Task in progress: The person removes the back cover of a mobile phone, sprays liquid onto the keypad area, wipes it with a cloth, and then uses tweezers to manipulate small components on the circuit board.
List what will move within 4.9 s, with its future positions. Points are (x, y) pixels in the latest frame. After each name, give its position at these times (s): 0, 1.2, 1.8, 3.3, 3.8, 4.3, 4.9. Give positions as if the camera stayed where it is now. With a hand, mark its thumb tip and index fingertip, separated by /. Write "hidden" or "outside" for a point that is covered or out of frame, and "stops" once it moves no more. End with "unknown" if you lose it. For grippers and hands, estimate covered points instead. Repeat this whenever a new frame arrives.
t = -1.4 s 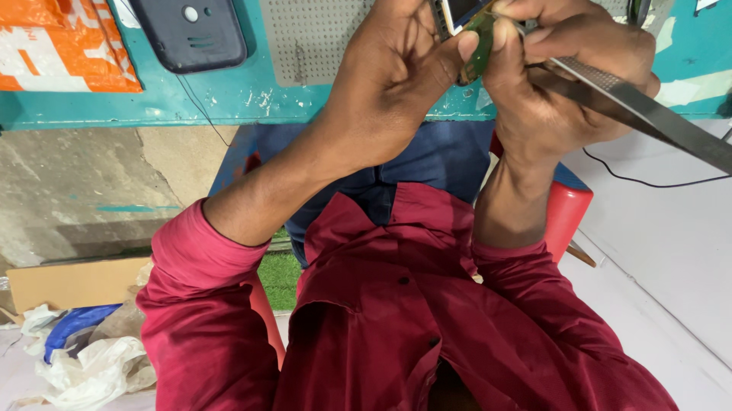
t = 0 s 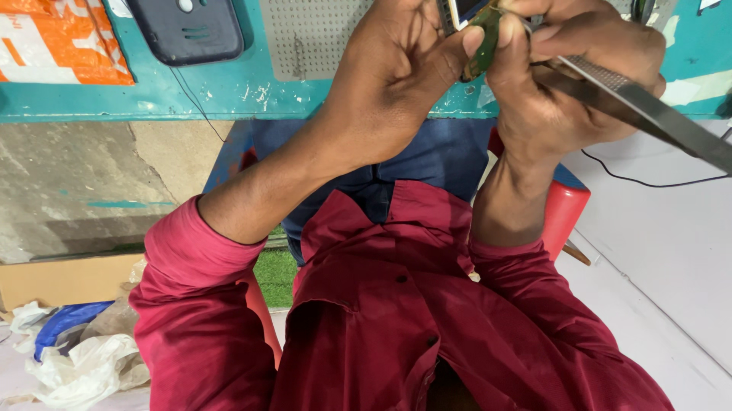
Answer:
left hand: (472, 38)/(448, 38) (475, 35)/(440, 46) (475, 36)/(437, 49) stops

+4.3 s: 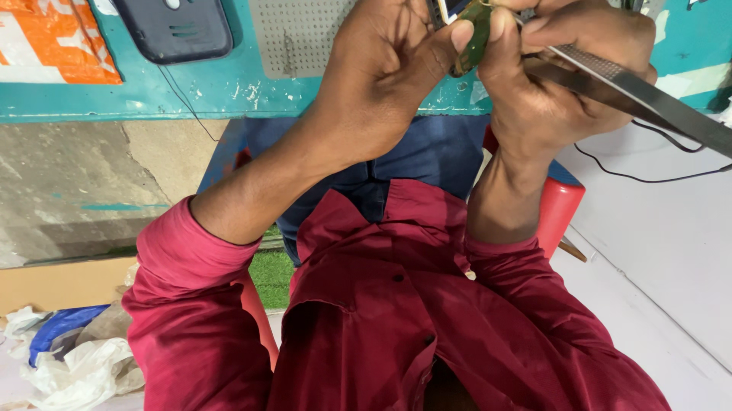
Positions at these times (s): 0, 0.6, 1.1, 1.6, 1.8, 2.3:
metal tweezers: (622, 85) (622, 84) (617, 98) (615, 99) (632, 57) (619, 54)
left hand: (462, 34)/(423, 52) (462, 32)/(425, 50) (462, 34)/(426, 50) (462, 33)/(428, 49) (452, 28)/(399, 76) (446, 22)/(387, 87)
right hand: (486, 4)/(544, 22) (488, 7)/(545, 20) (482, 4)/(530, 25) (489, 3)/(543, 24) (533, 18)/(615, 18) (548, 34)/(622, 8)

